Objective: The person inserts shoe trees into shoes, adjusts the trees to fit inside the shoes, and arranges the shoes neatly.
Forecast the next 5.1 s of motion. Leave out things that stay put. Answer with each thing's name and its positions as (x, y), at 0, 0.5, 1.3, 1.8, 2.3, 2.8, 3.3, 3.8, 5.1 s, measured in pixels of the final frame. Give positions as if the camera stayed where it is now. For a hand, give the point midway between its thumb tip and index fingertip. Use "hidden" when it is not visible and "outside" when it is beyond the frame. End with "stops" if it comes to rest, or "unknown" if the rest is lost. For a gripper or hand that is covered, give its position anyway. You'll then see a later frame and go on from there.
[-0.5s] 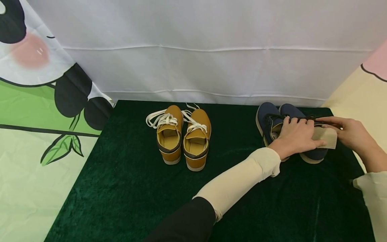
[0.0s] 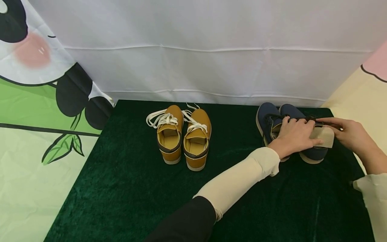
beige cardboard shoe tree: (322, 136) (320, 136) (319, 136) (317, 135) (315, 134) (314, 135) (313, 135) (311, 134) (312, 132)
left hand: (311, 133) (307, 131) (303, 128) (301, 128) (301, 128) (301, 127) (300, 126) (299, 126) (302, 128)
right hand: (315, 123) (321, 128) (316, 132) (313, 131) (309, 131) (310, 133) (309, 133) (306, 133) (310, 129)

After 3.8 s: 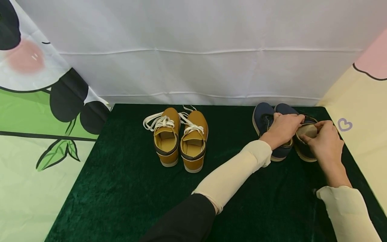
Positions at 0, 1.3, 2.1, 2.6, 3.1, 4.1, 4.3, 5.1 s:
right hand: (303, 131) (307, 127) (304, 125) (297, 124) (296, 123) (300, 121) (302, 123) (303, 123)

